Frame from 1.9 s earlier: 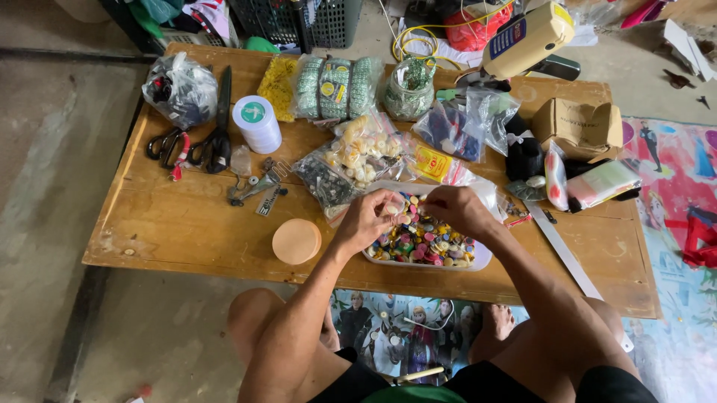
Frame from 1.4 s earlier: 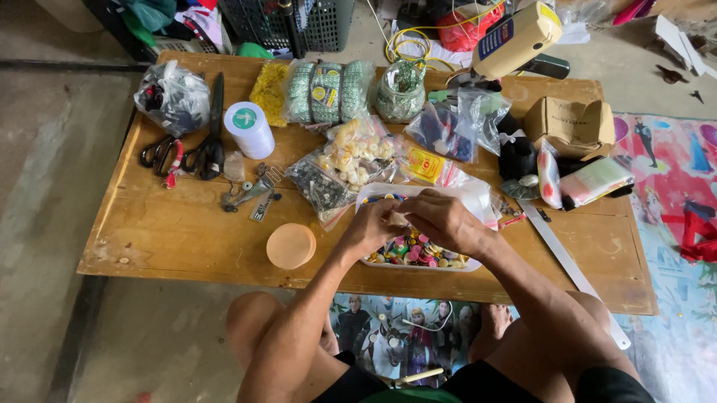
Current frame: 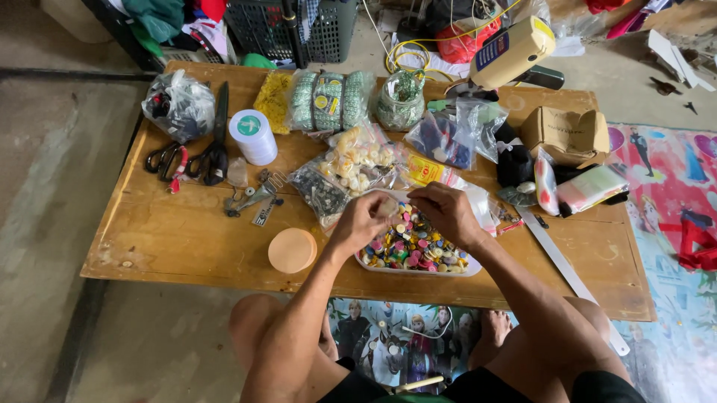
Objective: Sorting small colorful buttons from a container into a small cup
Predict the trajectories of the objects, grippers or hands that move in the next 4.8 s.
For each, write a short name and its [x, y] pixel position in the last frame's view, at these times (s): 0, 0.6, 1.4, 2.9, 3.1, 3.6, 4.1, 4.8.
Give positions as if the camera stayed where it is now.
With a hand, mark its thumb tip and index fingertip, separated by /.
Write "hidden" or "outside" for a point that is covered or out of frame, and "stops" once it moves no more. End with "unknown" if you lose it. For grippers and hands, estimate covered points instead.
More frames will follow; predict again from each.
small clear plastic bag of cream buttons: [387, 208] [370, 206] [414, 232] [411, 234] [409, 234] [401, 173] [405, 167] [398, 139]
left hand: [404, 222]/[401, 206] [390, 216]/[385, 198] [427, 237]/[424, 227] [411, 224]/[411, 225] [410, 223]/[408, 226] [344, 184]/[347, 188] [359, 190]/[359, 197] [383, 201]/[383, 207]
right hand: [412, 202]/[409, 198] [407, 229]/[409, 223] [417, 223]/[416, 218] [415, 223]/[413, 218] [413, 223]/[414, 222] [417, 157]/[415, 155] [420, 173]/[418, 171] [487, 218]/[489, 218]

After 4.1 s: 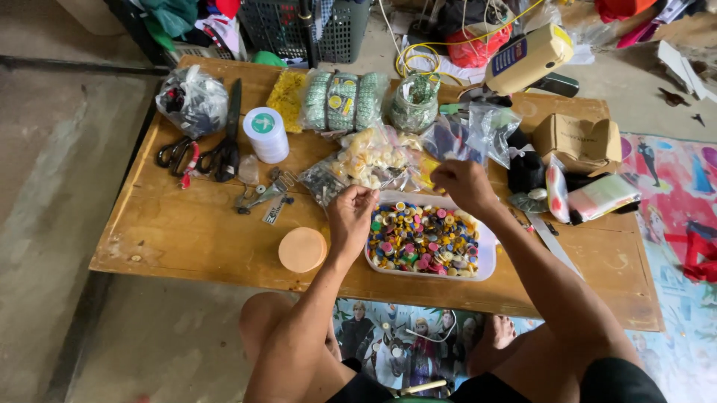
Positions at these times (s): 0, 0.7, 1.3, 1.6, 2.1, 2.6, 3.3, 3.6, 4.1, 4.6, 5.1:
small clear plastic bag of cream buttons: [423, 170] [416, 141] stops
small clear zip bag: hidden [500, 223] [516, 196] [468, 231] [444, 232] [430, 234] [428, 231] [426, 236] [434, 232] [426, 230] [428, 228]
left hand: [376, 192]/[376, 199] [400, 204]/[399, 210] [404, 210]/[403, 215] [442, 233]/[463, 221] [437, 238]/[438, 239] [448, 240]/[428, 240] [440, 240]/[433, 231] [436, 245]/[443, 244] [440, 240]/[449, 219] [445, 252]/[447, 217] [447, 244]/[448, 217]
right hand: [436, 177]/[433, 175] [498, 223]/[500, 224] [523, 202]/[523, 196] [472, 219]/[471, 228] [440, 225]/[446, 245] [437, 234]/[432, 224] [433, 237]/[434, 233] [431, 237]/[427, 230] [442, 230]/[436, 229] [435, 234]/[434, 240] [433, 232]/[435, 228]

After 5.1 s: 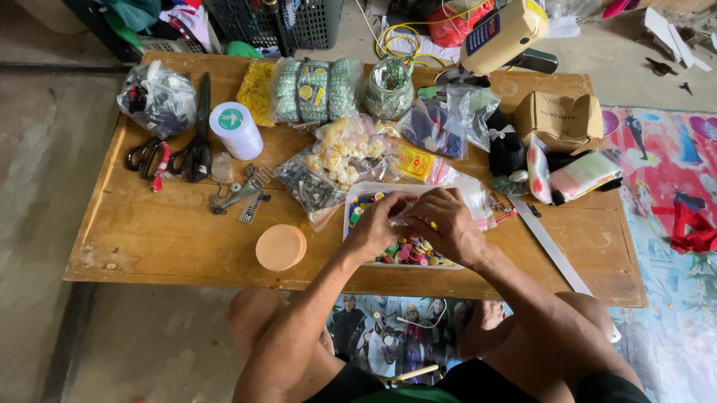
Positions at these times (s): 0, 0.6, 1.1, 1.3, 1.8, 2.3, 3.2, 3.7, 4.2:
small clear zip bag: [400, 218] [390, 220] [396, 226] [403, 229] [402, 227] [396, 228] [379, 203] [379, 209] [385, 210]
left hand: [420, 233]/[420, 205] [410, 235]/[398, 216] [414, 239]/[402, 222] [419, 235]/[412, 222] [412, 231]/[413, 222] [421, 239]/[421, 225] [393, 212]/[386, 195] [397, 216]/[391, 201] [402, 222]/[396, 205]
right hand: [404, 223]/[407, 218] [429, 235]/[430, 233] [431, 222]/[430, 217] [418, 225]/[417, 219] [406, 240]/[405, 238] [411, 230]/[400, 221] [421, 212]/[426, 210] [448, 208]/[448, 207] [455, 208]/[452, 209]

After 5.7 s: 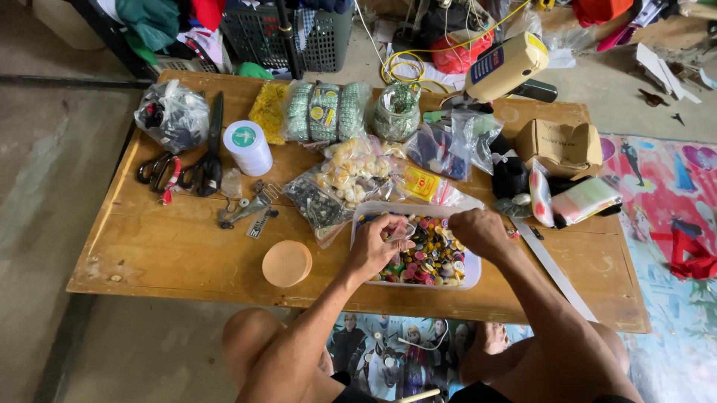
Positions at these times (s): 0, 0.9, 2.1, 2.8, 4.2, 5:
small clear zip bag: [400, 232] [406, 236] [402, 229] [387, 221] [389, 224] [403, 239]
left hand: [414, 245]/[408, 225] [426, 254]/[420, 234] [418, 244]/[413, 223] [402, 237]/[397, 214] [404, 237]/[399, 216] [423, 257]/[416, 234]
right hand: [456, 232]/[452, 232] [440, 226]/[436, 219] [440, 219]/[436, 209] [449, 232]/[447, 235] [410, 253]/[410, 246] [414, 237]/[412, 233]

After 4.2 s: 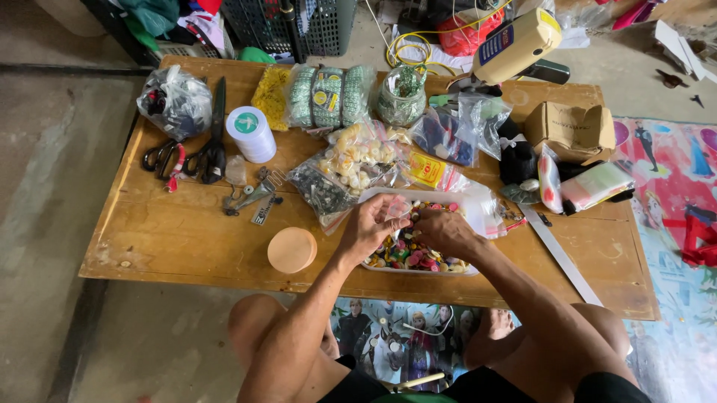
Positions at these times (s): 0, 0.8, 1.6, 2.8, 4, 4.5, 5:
small clear zip bag: [394, 209] [409, 225] [400, 215] [405, 219] [406, 217] [408, 218] [418, 226]
left hand: [410, 223]/[405, 201] [429, 243]/[422, 220] [417, 227]/[409, 203] [426, 237]/[419, 211] [425, 234]/[418, 208] [423, 234]/[417, 209] [432, 247]/[427, 220]
right hand: [416, 239]/[416, 232] [420, 223]/[418, 218] [460, 234]/[462, 230] [456, 235]/[459, 235] [463, 225]/[462, 230] [451, 223]/[450, 221] [433, 222]/[426, 216]

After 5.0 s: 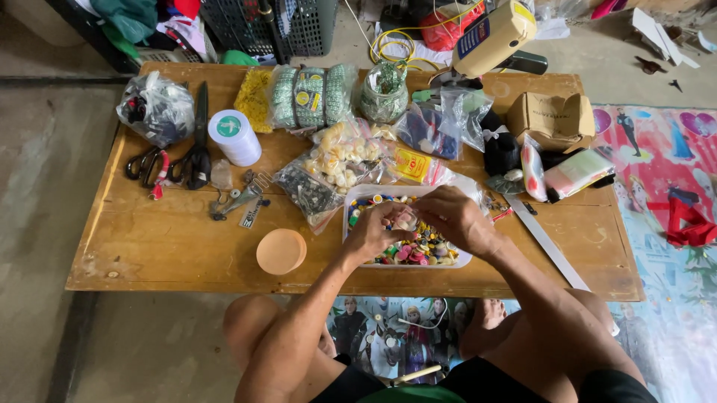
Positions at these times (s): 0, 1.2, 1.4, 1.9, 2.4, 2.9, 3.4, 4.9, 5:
small clear zip bag: [402, 219] [386, 208] [386, 210] [386, 212] stops
left hand: [417, 239]/[411, 213] [402, 221]/[396, 198] [403, 222]/[395, 199] [401, 223]/[395, 200] [404, 228]/[399, 203] [405, 229]/[400, 205] [409, 236]/[406, 213] [405, 227]/[399, 204] [405, 227]/[399, 204]
right hand: [416, 215]/[410, 209] [445, 214]/[448, 210] [444, 215]/[447, 219] [447, 229]/[451, 226] [432, 219]/[430, 211] [424, 213]/[422, 209] [423, 214]/[422, 210] [446, 215]/[448, 218] [449, 215]/[451, 219]

